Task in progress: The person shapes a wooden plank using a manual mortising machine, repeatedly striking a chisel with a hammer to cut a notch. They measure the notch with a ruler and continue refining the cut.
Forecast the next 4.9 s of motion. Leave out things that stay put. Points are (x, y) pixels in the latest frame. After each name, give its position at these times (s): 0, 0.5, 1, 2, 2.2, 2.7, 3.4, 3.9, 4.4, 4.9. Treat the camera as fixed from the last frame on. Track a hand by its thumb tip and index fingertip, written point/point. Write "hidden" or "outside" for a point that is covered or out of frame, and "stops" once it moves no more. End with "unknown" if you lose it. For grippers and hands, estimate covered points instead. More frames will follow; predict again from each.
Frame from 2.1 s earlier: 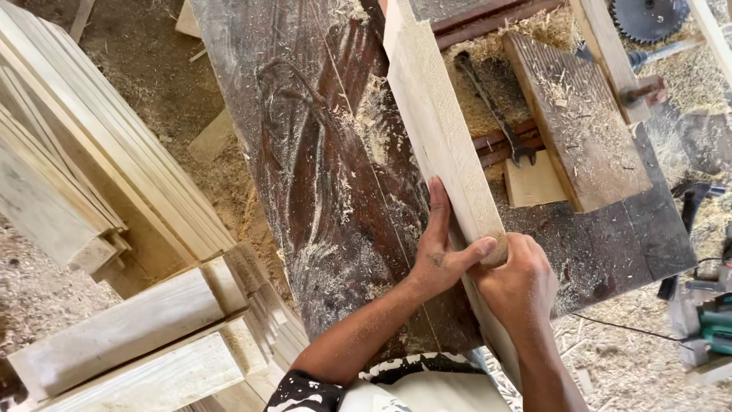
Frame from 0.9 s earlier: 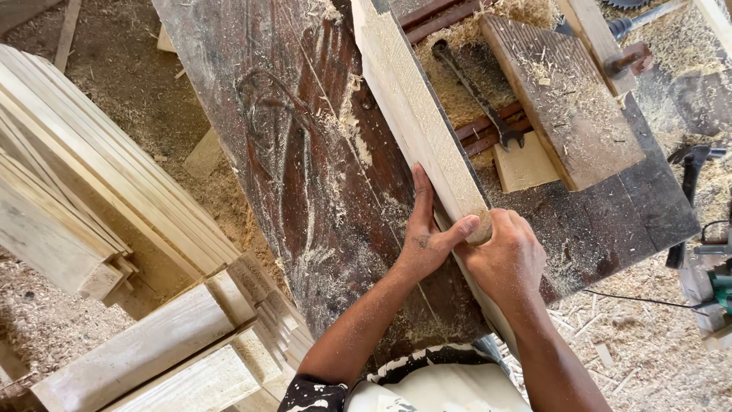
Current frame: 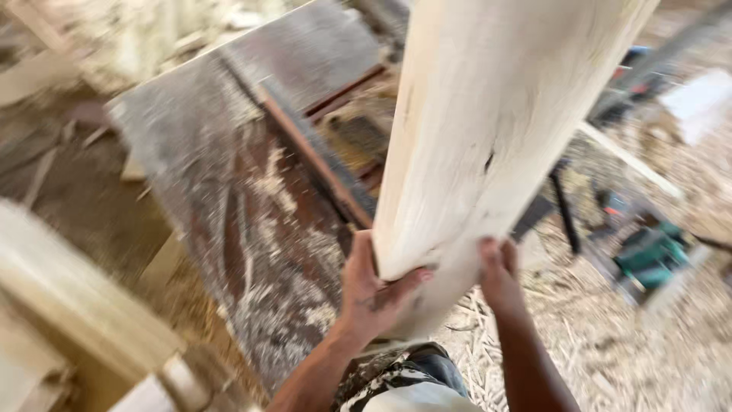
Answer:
pale wooden plank with tenon ends: (475, 149) (423, 310) (387, 344) (373, 345) (375, 344) (376, 343) (380, 341) (380, 343) (377, 355) (373, 350)
left hand: (433, 270)/(397, 237) (366, 339)/(358, 298) (346, 357)/(351, 317) (332, 396)/(331, 352) (333, 397)/(331, 354) (339, 397)/(331, 353) (335, 395)/(333, 351) (354, 379)/(352, 337) (357, 379)/(350, 339) (360, 370)/(350, 330)
right hand: (495, 248)/(491, 232) (415, 326)/(411, 294) (394, 352)/(385, 342) (383, 360)/(368, 350) (382, 361)/(368, 352) (379, 366)/(366, 357) (383, 359)/(369, 350) (386, 373)/(378, 355) (428, 370)/(421, 357) (470, 335)/(470, 290)

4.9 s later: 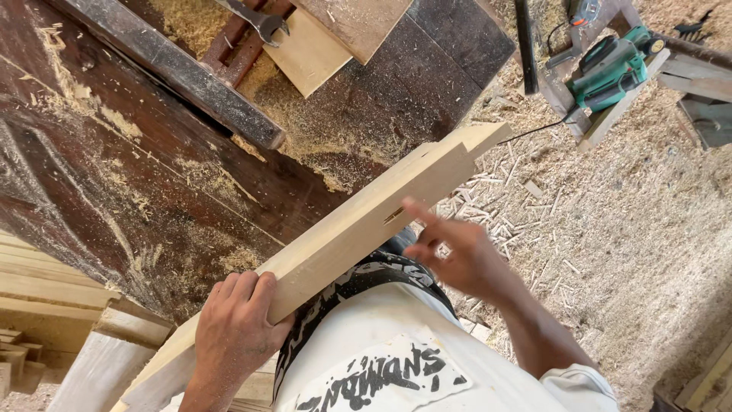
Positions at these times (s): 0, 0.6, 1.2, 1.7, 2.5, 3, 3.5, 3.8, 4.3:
pale wooden plank with tenon ends: (315, 261) (314, 256) (322, 252) (293, 270) stops
black claw hammer: (525, 40) (525, 40) (525, 40) (510, 2) outside outside outside outside outside
left hand: (294, 315)/(270, 282) (292, 311)/(271, 280) (316, 224)/(305, 227) (304, 192)/(299, 198) (300, 167)/(257, 148) (284, 162)/(256, 127) (289, 148)/(261, 119) (291, 146)/(261, 118) (287, 159)/(261, 122)
right hand: (407, 257)/(404, 206) (374, 283)/(377, 227) outside (489, 17)/(516, 11) outside outside outside outside outside

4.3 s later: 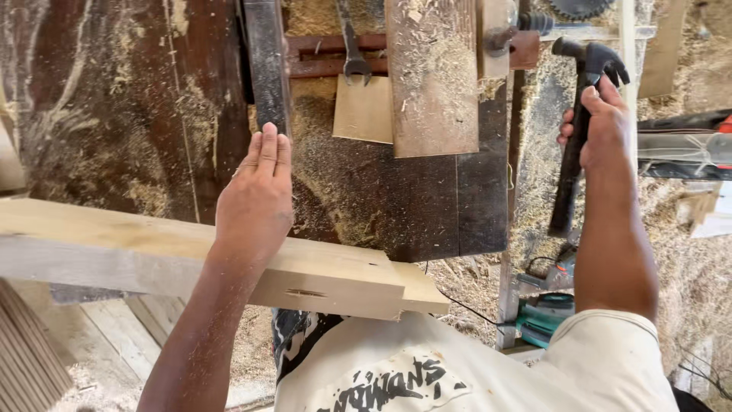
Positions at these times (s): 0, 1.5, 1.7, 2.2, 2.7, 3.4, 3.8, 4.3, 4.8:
black claw hammer: (578, 132) (633, 67) (615, 59) outside outside (603, 97) (568, 169) (553, 139) (573, 183)
left hand: (272, 176)/(281, 133) (273, 180)/(278, 135) (273, 184)/(276, 139) (263, 187)/(276, 145) (264, 189)/(274, 146) (264, 187)/(273, 143) (261, 186)/(270, 143) (266, 183)/(265, 144) (274, 183)/(275, 134)
right hand: (589, 80)/(603, 64) (640, 36)/(654, 0) (633, 20)/(629, 1) outside outside (615, 87)/(623, 60) (576, 149)/(579, 132) (564, 122)/(570, 99) (577, 161)/(573, 153)

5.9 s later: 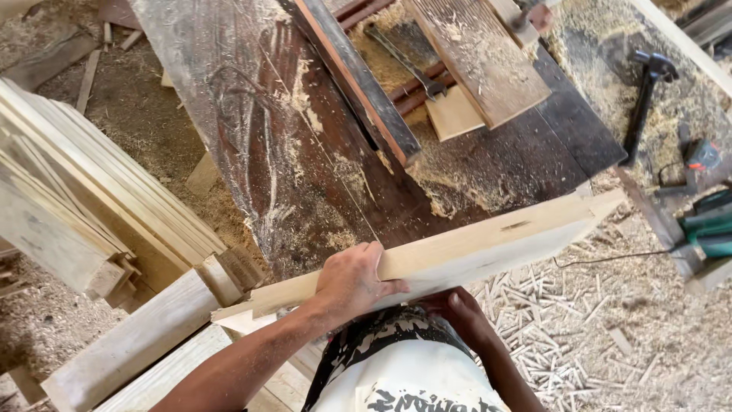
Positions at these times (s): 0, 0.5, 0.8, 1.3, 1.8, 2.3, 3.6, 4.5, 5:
pale wooden plank with tenon ends: (423, 263) (544, 279) (578, 253) (403, 139) (394, 131) (390, 136) (411, 129) (521, 259) (419, 292)
left hand: (408, 297)/(377, 272) (494, 316)/(466, 274) (497, 272)/(504, 246) (430, 219)/(386, 166) (418, 187)/(381, 146) (424, 198)/(387, 157) (416, 199)/(396, 164) (420, 281)/(409, 230) (350, 293)/(355, 254)
right hand: (453, 291)/(430, 283) (612, 335)/(610, 317) (635, 331)/(689, 302) (429, 192)/(453, 164) (400, 166)/(423, 102) (400, 175)/(407, 117) (427, 173)/(458, 96) (497, 262)/(492, 237) (418, 300)/(425, 281)

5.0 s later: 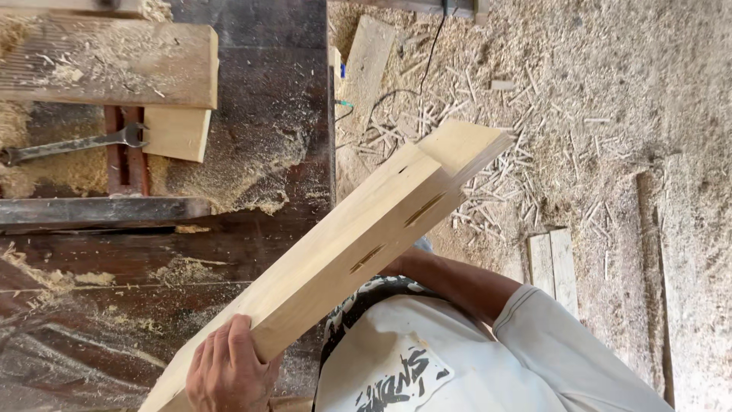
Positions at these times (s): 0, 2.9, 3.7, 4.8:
pale wooden plank with tenon ends: (326, 269) (269, 317) (266, 298) (283, 287)
metal try square ruler with black handle: hidden hidden outside (239, 187)
left hand: (285, 339)/(246, 319) (306, 312)/(289, 339) (305, 271)/(287, 281) (290, 196)/(297, 183)
right hand: (347, 258)/(337, 239) outside outside/(386, 15) (338, 240)/(338, 247)

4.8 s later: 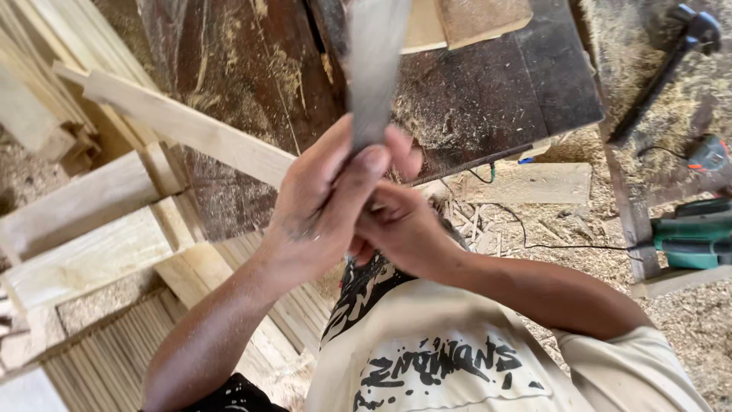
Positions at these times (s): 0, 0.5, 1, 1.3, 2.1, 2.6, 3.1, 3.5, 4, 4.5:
metal try square ruler with black handle: (372, 103) (311, 293) (323, 305) (325, 308) (327, 310) (331, 311) (333, 310) stops
left hand: (376, 156)/(392, 158) (344, 273)/(349, 293) (356, 270)/(355, 298) (358, 270)/(358, 294) (357, 271)/(359, 297) (358, 269)/(361, 303) stops
right hand: (350, 215)/(343, 216) (424, 174)/(414, 176) (421, 206)/(392, 215) (415, 210)/(389, 220) (407, 207)/(387, 221) (379, 215)/(370, 212) stops

